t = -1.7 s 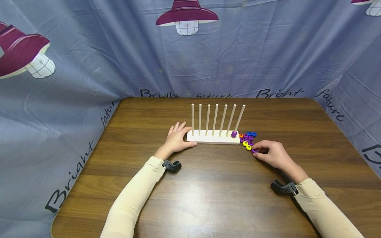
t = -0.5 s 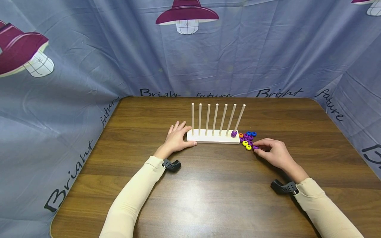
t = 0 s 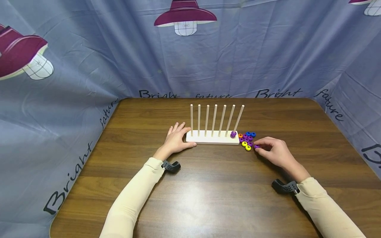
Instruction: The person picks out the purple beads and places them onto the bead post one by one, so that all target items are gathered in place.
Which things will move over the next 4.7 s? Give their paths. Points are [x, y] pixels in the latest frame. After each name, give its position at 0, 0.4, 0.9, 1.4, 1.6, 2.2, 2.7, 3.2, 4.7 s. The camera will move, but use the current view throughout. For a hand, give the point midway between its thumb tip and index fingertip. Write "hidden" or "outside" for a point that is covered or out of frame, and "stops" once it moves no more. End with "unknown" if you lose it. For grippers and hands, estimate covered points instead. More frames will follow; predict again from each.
purple bead: [256, 147] [258, 141] [258, 129] [256, 116] [254, 112] [249, 104] [244, 103] stops
right hand: [259, 148] [260, 142] [261, 130] [260, 116] [258, 112] [252, 103] [248, 103] [246, 104] [246, 106]

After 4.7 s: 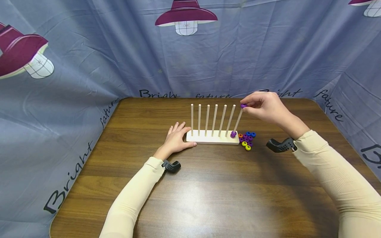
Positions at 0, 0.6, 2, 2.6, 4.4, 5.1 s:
purple bead: [243, 106] [234, 132] stops
right hand: [247, 106] [248, 107] [254, 120] [256, 131] [255, 138] [255, 138]

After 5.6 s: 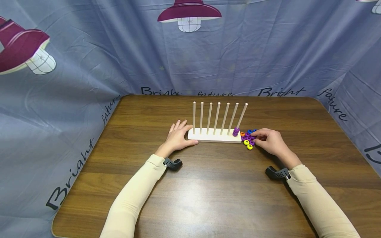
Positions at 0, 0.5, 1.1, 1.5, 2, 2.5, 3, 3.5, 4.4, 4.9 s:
purple bead: [253, 138] [253, 138] [254, 137] [255, 137] [254, 137] [255, 135] [255, 129] [256, 118] [250, 102] [248, 103]
right hand: [258, 139] [258, 139] [258, 137] [258, 137] [258, 137] [258, 136] [259, 129] [260, 118] [254, 102] [251, 104]

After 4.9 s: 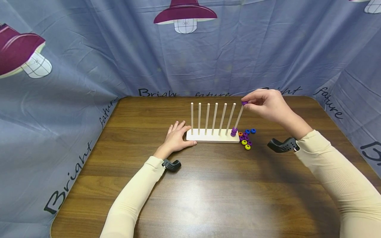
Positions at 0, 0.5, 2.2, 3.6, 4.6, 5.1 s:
purple bead: [245, 103] [244, 104] [236, 128] stops
right hand: [248, 104] [248, 104] [251, 106] [257, 124] [257, 142] [255, 143]

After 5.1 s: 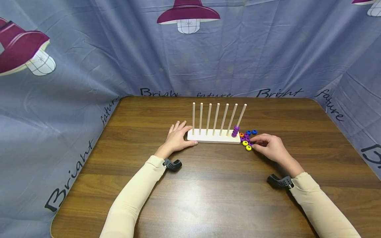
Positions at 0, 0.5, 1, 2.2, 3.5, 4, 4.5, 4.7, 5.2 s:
purple bead: [251, 143] [251, 144] [251, 144] [252, 142] [253, 141] [254, 141] [254, 139] [255, 135] [258, 121]
right hand: [256, 144] [255, 145] [254, 146] [256, 143] [257, 141] [258, 141] [258, 139] [258, 136] [261, 121]

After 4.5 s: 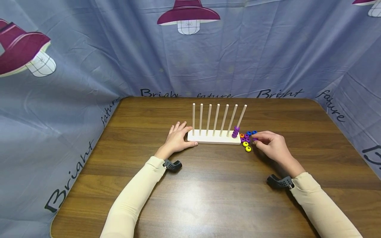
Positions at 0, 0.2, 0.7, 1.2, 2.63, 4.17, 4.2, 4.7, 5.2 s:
purple bead: [255, 139] [255, 136] [258, 122] [257, 106] [247, 103] stops
right hand: [258, 139] [258, 137] [262, 122] [260, 106] [250, 104] stops

